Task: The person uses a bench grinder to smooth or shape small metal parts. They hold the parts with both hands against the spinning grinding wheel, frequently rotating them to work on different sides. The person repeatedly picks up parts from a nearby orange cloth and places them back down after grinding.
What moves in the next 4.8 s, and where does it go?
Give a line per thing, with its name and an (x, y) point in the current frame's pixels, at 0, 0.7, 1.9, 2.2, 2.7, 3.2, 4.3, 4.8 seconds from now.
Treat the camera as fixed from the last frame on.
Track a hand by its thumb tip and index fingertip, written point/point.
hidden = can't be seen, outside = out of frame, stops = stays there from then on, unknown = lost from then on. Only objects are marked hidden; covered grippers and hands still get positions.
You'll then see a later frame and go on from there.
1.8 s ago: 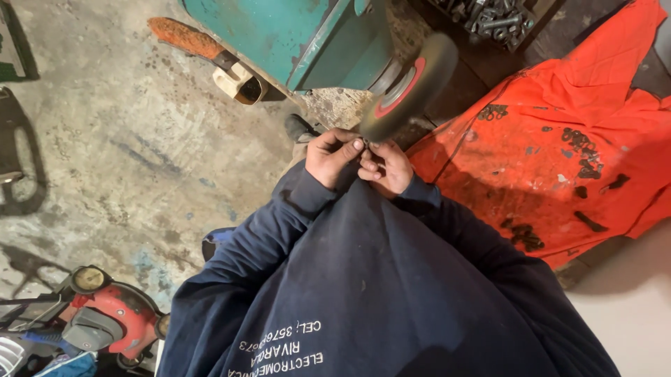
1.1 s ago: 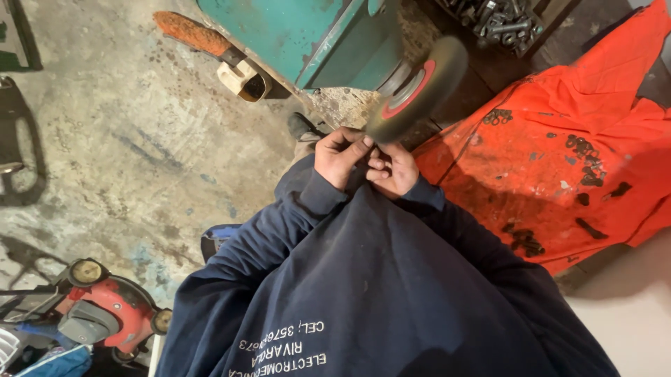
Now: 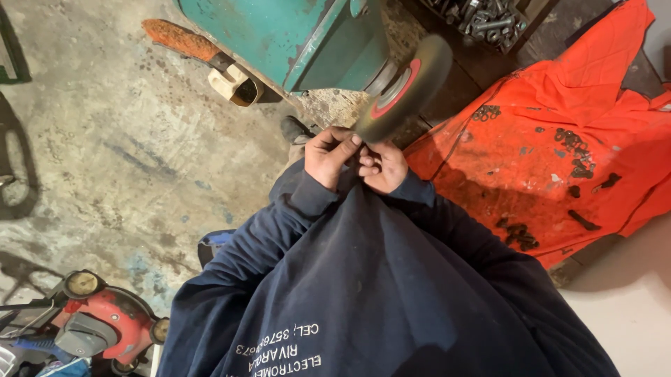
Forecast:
small metal washer: (363, 142) (357, 149) (364, 136) (357, 139) (362, 132) stops
right hand: (373, 139)/(370, 140) (362, 153)/(357, 148) (372, 138)/(374, 138) (366, 142)/(367, 139) (373, 137)/(374, 136) (373, 135)/(371, 135) stops

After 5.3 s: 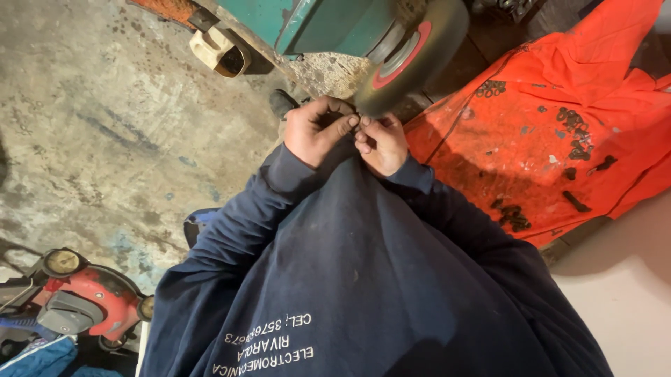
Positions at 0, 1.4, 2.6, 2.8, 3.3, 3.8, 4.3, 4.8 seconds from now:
left hand: (353, 118)/(348, 112) (355, 122)/(351, 119) (347, 122)/(346, 117) (350, 123)/(347, 113) (352, 121)/(349, 117) (348, 121)/(347, 123) (350, 120)/(346, 119) (342, 130)/(343, 119)
right hand: (368, 119)/(368, 117) (370, 119)/(365, 119) (361, 121)/(360, 121) (364, 122)/(365, 119) (366, 120)/(365, 120) (363, 123)/(362, 124) (366, 120)/(365, 117) (358, 126)/(357, 127)

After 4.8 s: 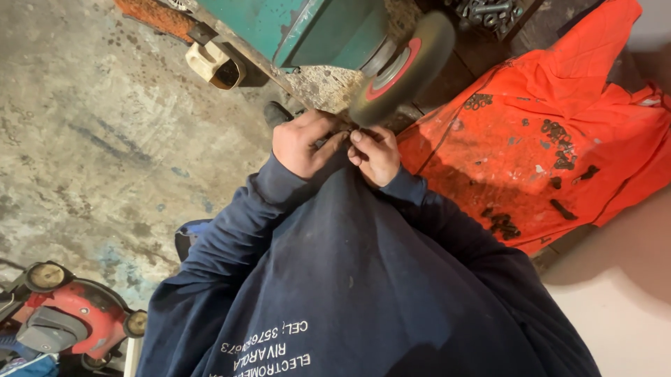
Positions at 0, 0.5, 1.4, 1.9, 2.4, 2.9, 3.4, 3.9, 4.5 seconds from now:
small metal washer: (355, 127) (355, 126) (352, 126) (353, 127) (351, 126) (369, 151) hidden hidden hidden
left hand: (342, 137)/(344, 126) (349, 130)/(348, 122) (347, 129)/(344, 122) (347, 130)/(345, 124) (345, 129)/(342, 123) (353, 152)/(353, 144) (349, 162)/(346, 164) (347, 168)/(344, 165) (377, 187)/(358, 189)
right hand: (357, 134)/(356, 135) (365, 128)/(360, 124) (361, 128)/(359, 126) (362, 129)/(360, 128) (358, 128)/(356, 126) (375, 152)/(372, 144) (485, 10)/outside (521, 54)/(526, 55) (463, 109)/(465, 103)

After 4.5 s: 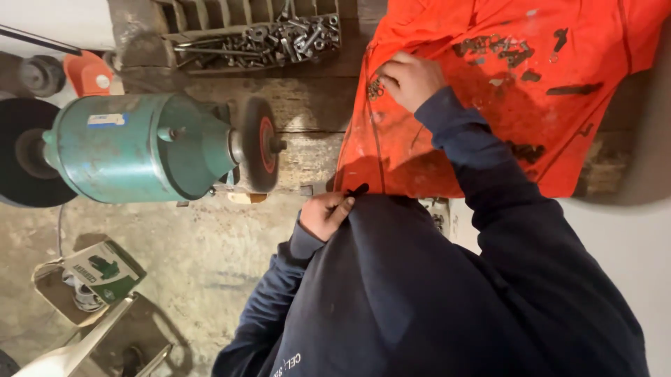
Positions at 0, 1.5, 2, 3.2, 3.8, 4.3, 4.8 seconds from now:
small metal washer: hidden (307, 182) (311, 170) (307, 170) (308, 165) (311, 162) (297, 176)
left hand: (350, 202)/(338, 212) (306, 188)/(305, 177) (309, 178)/(309, 173) (305, 177)/(304, 176) (306, 172)/(305, 167) (304, 166)/(307, 164) (297, 183)/(295, 182)
right hand: (382, 79)/(381, 73) (311, 182)/(310, 181) (315, 165)/(310, 167) (313, 170)/(313, 164) (313, 159)/(312, 161) (316, 158)/(317, 156) (303, 173)/(303, 167)

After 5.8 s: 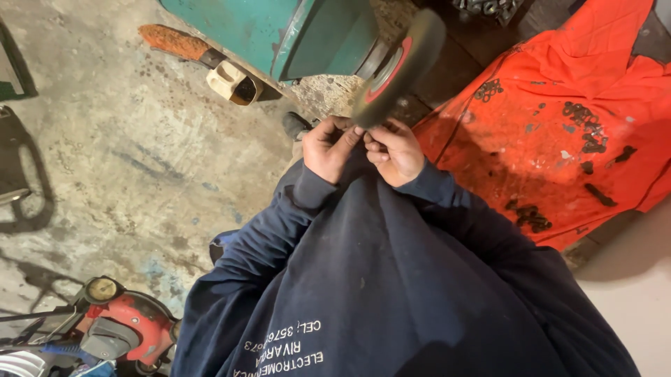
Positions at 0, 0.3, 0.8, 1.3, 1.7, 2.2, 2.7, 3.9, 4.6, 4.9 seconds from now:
small metal washer: (364, 129) (362, 128) (357, 142) (364, 128) (364, 128) (368, 131) (362, 132) (369, 130) (368, 130) (360, 136)
left hand: (358, 130)/(355, 127) (356, 128)/(358, 123) (353, 147)/(348, 145) (360, 135)/(358, 130) (359, 128)/(358, 129) (363, 136)/(366, 133) (357, 135)/(353, 136) (361, 127)/(357, 126) (363, 138)/(360, 132) (353, 140)/(357, 142)
right hand: (374, 127)/(371, 125) (372, 124)/(369, 124) (364, 141)/(364, 137) (373, 125)/(373, 130) (376, 121)/(370, 123) (377, 133)/(374, 134) (369, 132)/(370, 129) (379, 123)/(375, 124) (377, 132)/(374, 131) (367, 137)/(368, 131)

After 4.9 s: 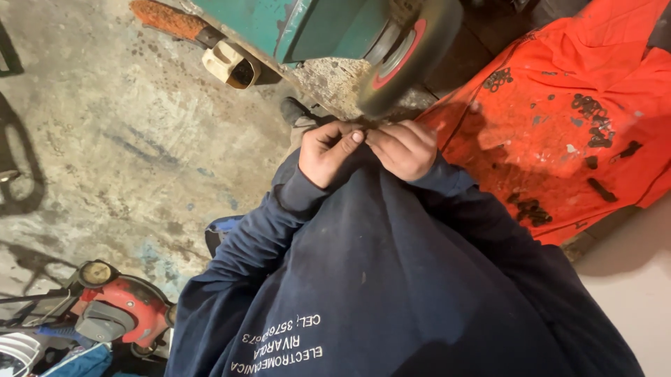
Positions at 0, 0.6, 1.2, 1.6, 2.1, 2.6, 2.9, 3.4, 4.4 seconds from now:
small metal washer: (365, 132) (366, 128) (367, 122) (372, 113) (376, 112) (369, 122) (364, 128) (365, 120) (364, 113)
left hand: (357, 136)/(361, 138) (363, 134)/(358, 132) (360, 126)/(358, 122) (358, 123)/(359, 116) (368, 125)/(368, 116) (358, 135)/(361, 129) (357, 132)/(358, 130) (358, 128)/(356, 130) (358, 116)/(361, 117)
right hand: (373, 133)/(374, 127) (375, 130)/(371, 134) (378, 117)/(374, 120) (385, 108)/(381, 108) (390, 108)/(386, 109) (385, 121)/(375, 120) (372, 132)/(370, 133) (375, 125)/(374, 122) (371, 110)/(369, 115)

